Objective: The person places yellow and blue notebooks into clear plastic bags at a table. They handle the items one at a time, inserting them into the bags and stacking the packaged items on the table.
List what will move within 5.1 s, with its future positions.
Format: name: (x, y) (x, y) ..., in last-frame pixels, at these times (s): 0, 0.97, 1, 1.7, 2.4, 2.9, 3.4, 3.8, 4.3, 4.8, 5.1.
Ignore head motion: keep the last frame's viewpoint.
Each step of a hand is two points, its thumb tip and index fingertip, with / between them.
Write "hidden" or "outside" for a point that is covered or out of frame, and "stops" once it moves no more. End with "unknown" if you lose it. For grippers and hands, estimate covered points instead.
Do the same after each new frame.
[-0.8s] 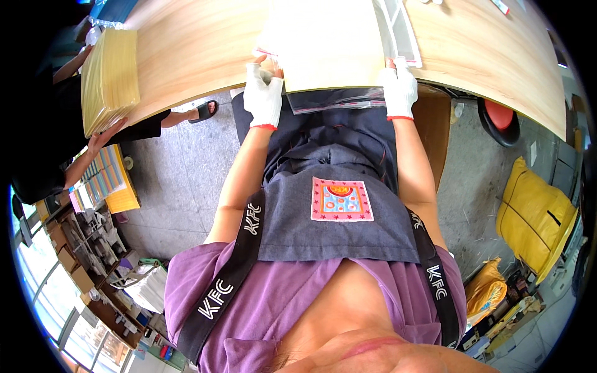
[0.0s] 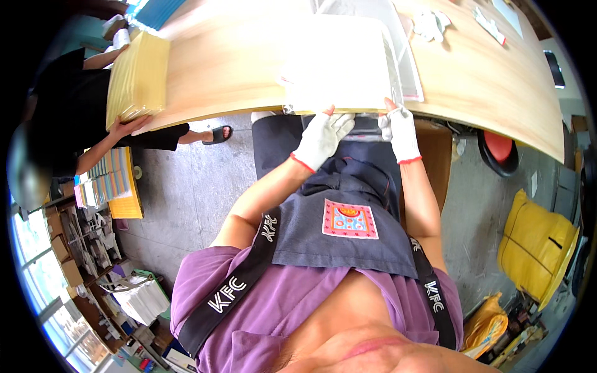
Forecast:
yellow notebook in clear plastic bag: (339, 65) (120, 77) (124, 75) (113, 79) hidden hidden hidden hidden hidden hidden hidden
stack of clear plastic bags: (399, 51) (350, 49) (352, 53) (354, 39) (362, 40) (356, 43) (354, 43) (329, 84) (283, 129) (255, 180) (265, 226)
left hand: (328, 105)/(337, 103) (117, 110)/(114, 107) (120, 111)/(114, 108) (307, 56)/(296, 42) (316, 49)/(302, 30) (316, 51)/(312, 37) (270, 52)/(268, 44) (283, 123)/(301, 119) (257, 169)/(259, 168) (272, 223)/(276, 227) (295, 237)/(296, 232)
right hand: (386, 98)/(383, 111) (363, 97)/(364, 84) (362, 97)/(364, 84) (395, 47)/(405, 46) (410, 36)/(418, 39) (401, 42)/(410, 49) (393, 64)/(387, 63) (355, 118)/(356, 107) (337, 114)/(326, 115) (283, 128)/(280, 132) (263, 164)/(280, 169)

